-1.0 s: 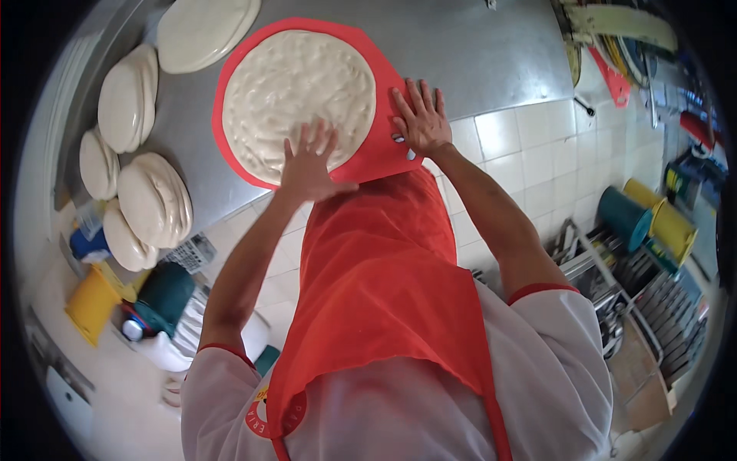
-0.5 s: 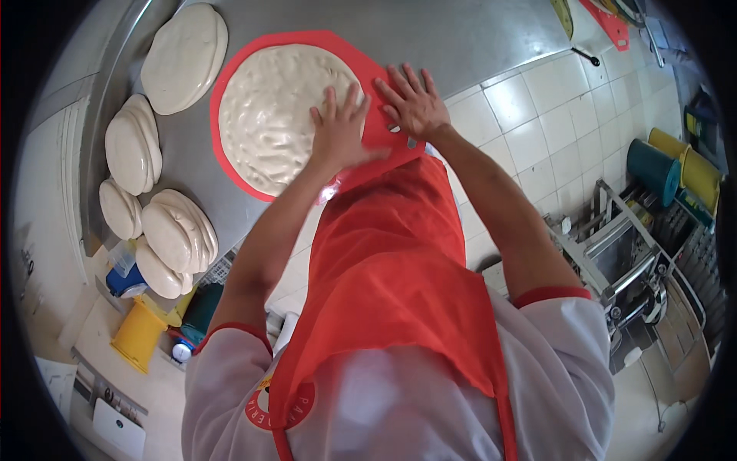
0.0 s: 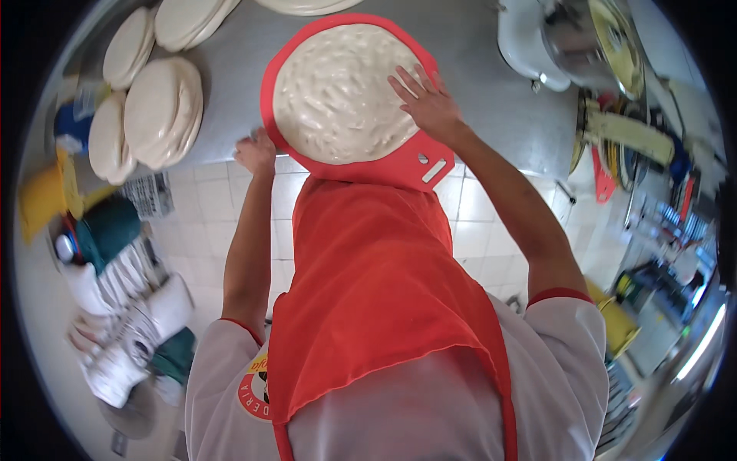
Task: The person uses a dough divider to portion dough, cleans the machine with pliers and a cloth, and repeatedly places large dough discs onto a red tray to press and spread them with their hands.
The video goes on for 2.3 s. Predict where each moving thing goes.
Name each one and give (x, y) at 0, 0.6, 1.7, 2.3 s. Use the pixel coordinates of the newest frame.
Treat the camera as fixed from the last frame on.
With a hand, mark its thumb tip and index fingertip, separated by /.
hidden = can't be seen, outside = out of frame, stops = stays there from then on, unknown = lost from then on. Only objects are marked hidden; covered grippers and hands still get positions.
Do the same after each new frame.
red plastic tray: (355, 104) (375, 100) (361, 102) (361, 102)
left hand: (259, 130)/(248, 141) (321, 151)/(332, 167) (347, 98)/(342, 47) (399, 53)/(390, 35)
right hand: (403, 106)/(390, 81) (385, 145)/(357, 147) (358, 88)/(345, 47) (398, 61)/(412, 53)

